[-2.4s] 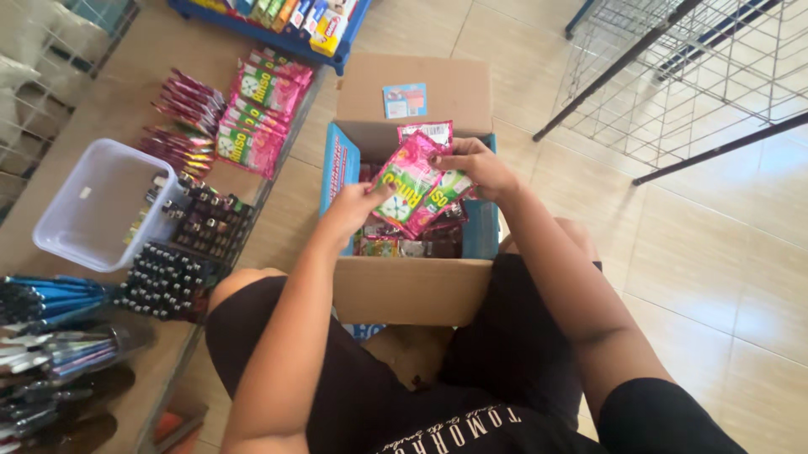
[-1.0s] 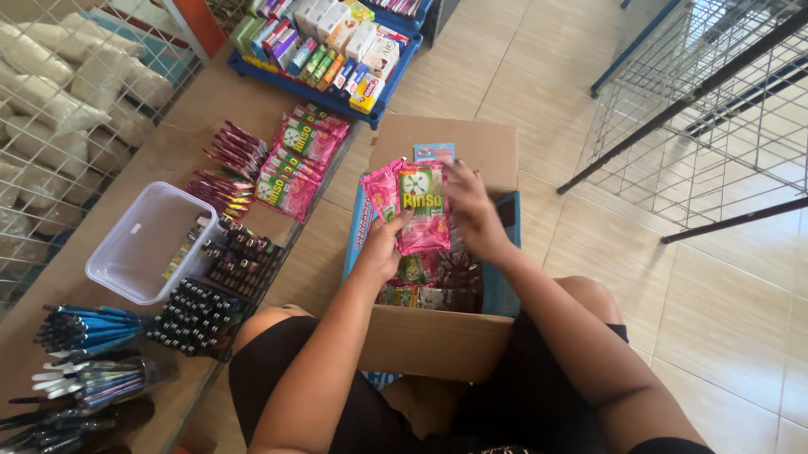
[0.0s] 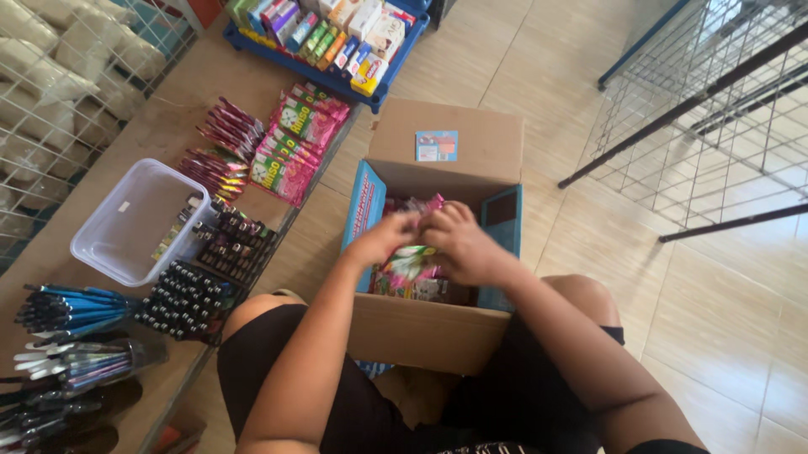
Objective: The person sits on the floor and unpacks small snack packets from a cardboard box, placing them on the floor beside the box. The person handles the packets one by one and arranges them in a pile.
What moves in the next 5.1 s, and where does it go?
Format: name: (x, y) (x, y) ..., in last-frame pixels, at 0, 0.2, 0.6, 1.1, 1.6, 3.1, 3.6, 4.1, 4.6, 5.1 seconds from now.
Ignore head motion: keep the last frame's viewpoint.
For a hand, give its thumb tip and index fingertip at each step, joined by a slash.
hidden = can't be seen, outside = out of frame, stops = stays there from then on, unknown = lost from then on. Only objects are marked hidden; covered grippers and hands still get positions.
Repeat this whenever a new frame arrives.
bunch of pink and green Rinso sachets: (410, 256) (405, 274) (424, 237) (427, 202) (442, 183) (362, 204) (282, 188) (266, 204) stops
left hand: (423, 239)/(433, 223) (412, 245)/(422, 246) (401, 212)/(410, 207) (389, 194)/(395, 182) (391, 191)/(402, 176) (366, 208)/(331, 195) (325, 222)/(280, 209) (321, 224)/(279, 210) (376, 256)/(359, 236) (381, 262)/(369, 252)
right hand: (435, 265)/(419, 244) (422, 274)/(414, 235) (436, 230)/(431, 225) (453, 208)/(440, 198) (467, 199)/(457, 178) (370, 206)/(359, 183) (289, 193)/(281, 166) (281, 199)/(272, 161) (437, 248)/(435, 243) (427, 298)/(422, 283)

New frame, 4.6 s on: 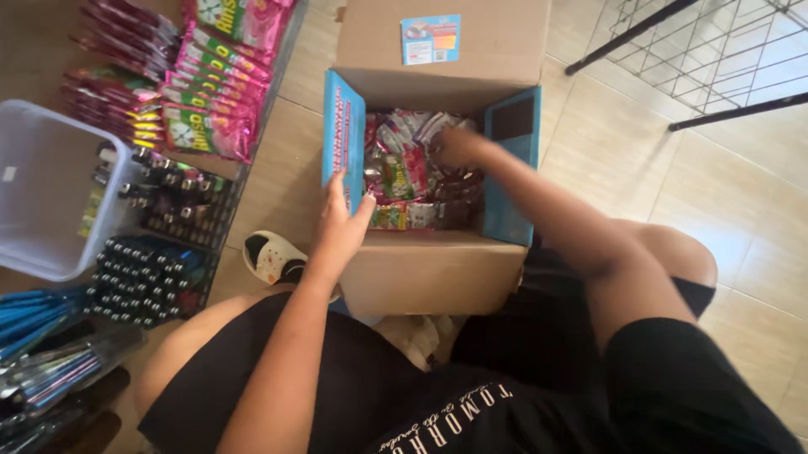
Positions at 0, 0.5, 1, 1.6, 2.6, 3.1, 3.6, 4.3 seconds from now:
pink, green and yellow sachet strip: (407, 216) (407, 216) (399, 210) (468, 185) (525, 143) (476, 162) (461, 180) (437, 189)
left hand: (370, 196)/(342, 167) (373, 195)/(354, 180) (367, 192)/(333, 177) (462, 198)/(441, 146) (475, 180)/(477, 154) (463, 179)/(466, 154) (447, 182)/(453, 150) (404, 127)/(430, 126)
right hand: (435, 162)/(431, 153) (420, 213)/(413, 195) (423, 207)/(408, 197) (475, 176)/(466, 162) (573, 98)/(543, 89) (536, 99)/(494, 71) (494, 130)/(471, 112) (473, 186)/(464, 164)

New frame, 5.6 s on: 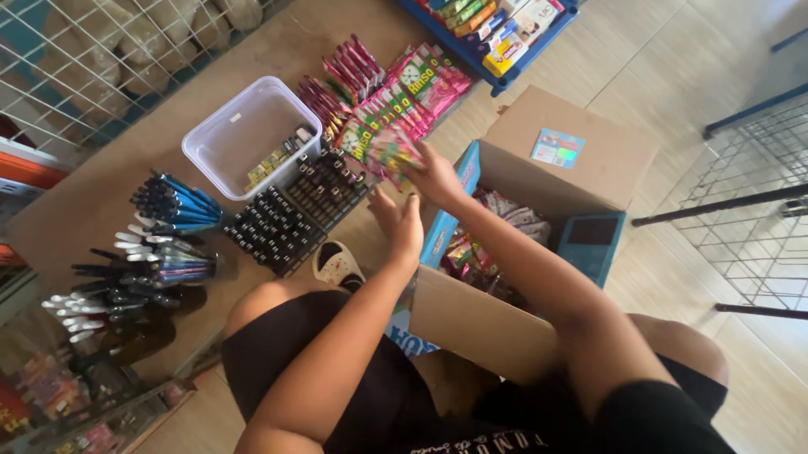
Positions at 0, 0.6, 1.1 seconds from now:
pink, green and yellow sachet strip: (394, 156) (365, 162) (365, 162)
left hand: (414, 196)/(374, 186) (450, 230)/(447, 182) (570, 369)/(593, 314)
right hand: (405, 170)/(415, 145) (463, 239)/(473, 191) (714, 414)/(751, 367)

